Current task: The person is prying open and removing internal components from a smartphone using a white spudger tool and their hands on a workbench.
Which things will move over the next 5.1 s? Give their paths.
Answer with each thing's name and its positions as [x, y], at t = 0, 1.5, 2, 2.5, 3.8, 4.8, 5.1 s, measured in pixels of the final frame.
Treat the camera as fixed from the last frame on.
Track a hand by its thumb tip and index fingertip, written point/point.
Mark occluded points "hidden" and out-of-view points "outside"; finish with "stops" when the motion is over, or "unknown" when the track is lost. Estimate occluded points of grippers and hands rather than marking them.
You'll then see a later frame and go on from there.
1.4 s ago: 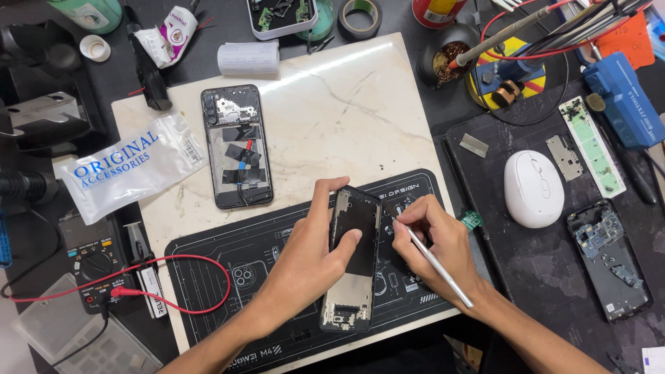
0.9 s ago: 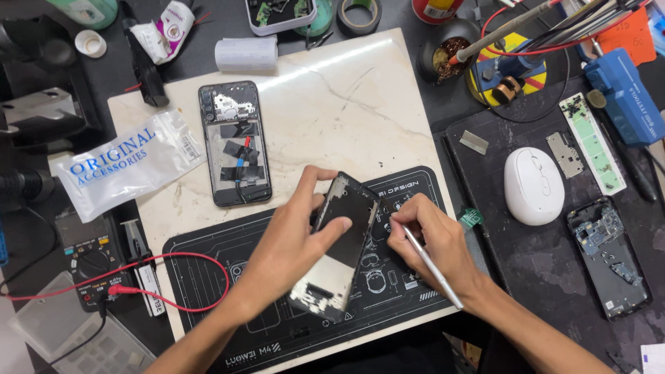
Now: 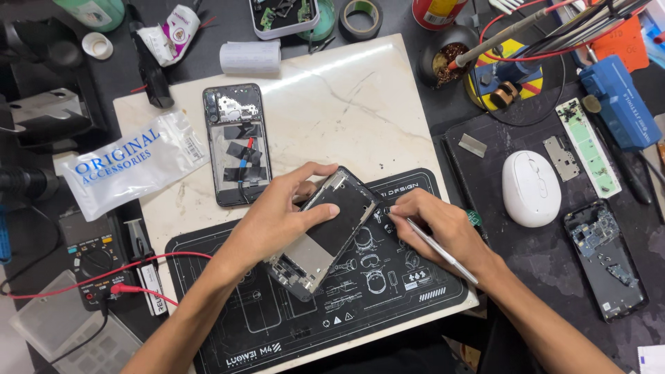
black and silver phone frame: [323, 234] [327, 237] [329, 240] [328, 238] [333, 250] stops
silver-white pry tool: [430, 242] [426, 242] [425, 251] [423, 247] [433, 263] stops
left hand: [336, 213]/[336, 171] [337, 211]/[334, 173] [340, 213]/[334, 172] [340, 214]/[335, 175] [346, 223]/[342, 189] stops
right hand: [394, 225]/[398, 212] [389, 226]/[394, 213] [390, 225]/[396, 219] [394, 221]/[405, 220] [397, 239]/[407, 237] stops

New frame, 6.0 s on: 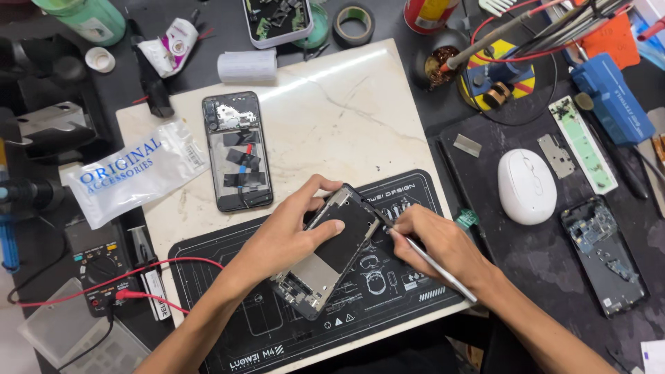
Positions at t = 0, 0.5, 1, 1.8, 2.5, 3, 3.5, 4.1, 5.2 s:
silver-white pry tool: [428, 259] [421, 251] [421, 249] [420, 251] [415, 244] [408, 242] [412, 242] [407, 242] [406, 237]
right hand: [391, 238]/[399, 229] [390, 236]/[398, 227] [387, 234]/[395, 224] [385, 233]/[392, 225] [382, 229]/[391, 221] [377, 227]/[386, 218] [378, 226]/[385, 217] [373, 224]/[381, 214] [370, 222]/[378, 214]

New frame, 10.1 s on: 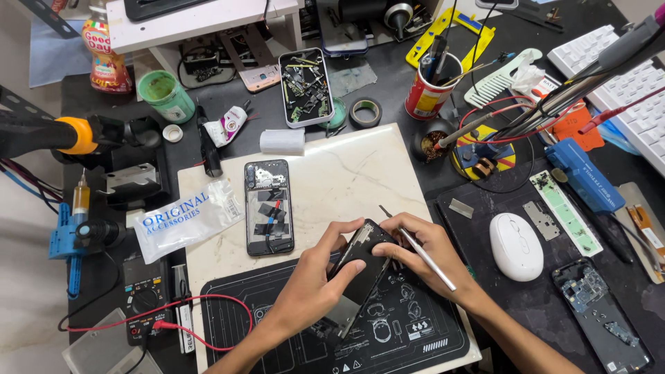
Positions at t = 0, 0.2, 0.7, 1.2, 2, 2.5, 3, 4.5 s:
black and silver phone frame: [355, 278] [353, 277] [351, 279] [356, 288] stops
silver-white pry tool: [418, 247] [421, 245] [417, 263] [406, 255] [413, 251] [417, 248] [424, 244] [424, 244]
right hand: [377, 251]/[379, 237] [381, 244]/[379, 236] [383, 239]/[386, 232] [384, 238]/[393, 234] [390, 229]/[395, 230] [396, 224]/[400, 229] [384, 236]/[385, 238] [388, 239]/[390, 240]

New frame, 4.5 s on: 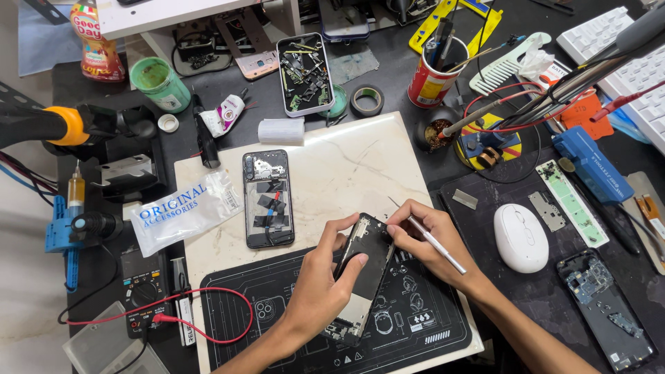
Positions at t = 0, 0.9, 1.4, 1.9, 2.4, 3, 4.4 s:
black and silver phone frame: [359, 279] [356, 278] [355, 281] [353, 283] [353, 285] [357, 285] [366, 292]
silver-white pry tool: [427, 236] [417, 245] [407, 255] [412, 250] [410, 252] [444, 232] [447, 237]
left hand: [364, 256]/[357, 216] [360, 255]/[354, 215] [362, 257]/[356, 216] [361, 255]/[355, 218] [362, 256]/[356, 219] [362, 253]/[359, 218] [371, 264]/[373, 224]
right hand: [390, 230]/[392, 231] [387, 232]/[388, 224] [392, 244]/[391, 231] [391, 236]/[393, 225] [389, 240]/[394, 229] [412, 209]/[415, 227] [412, 215]/[412, 222]

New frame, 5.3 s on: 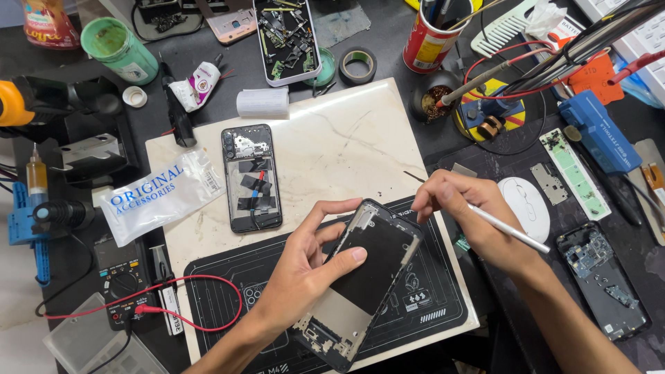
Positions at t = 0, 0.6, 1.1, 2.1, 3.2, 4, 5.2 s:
black and silver phone frame: [359, 284] [344, 271] [349, 273] [340, 266] [343, 269] [335, 261] [358, 276]
silver-white pry tool: [481, 213] [419, 279] [420, 281] [439, 262] [415, 281] [416, 264] [421, 286]
left hand: [364, 252]/[363, 203] [348, 242]/[340, 206] [351, 245]/[342, 206] [346, 238]/[341, 206] [347, 240]/[342, 207] [344, 234]/[344, 201] [355, 254]/[343, 219]
right hand: [437, 184]/[417, 211] [392, 259]/[395, 249] [395, 261]/[399, 254] [405, 242]/[404, 240] [390, 261]/[398, 254] [391, 251]/[398, 243] [394, 256]/[403, 251]

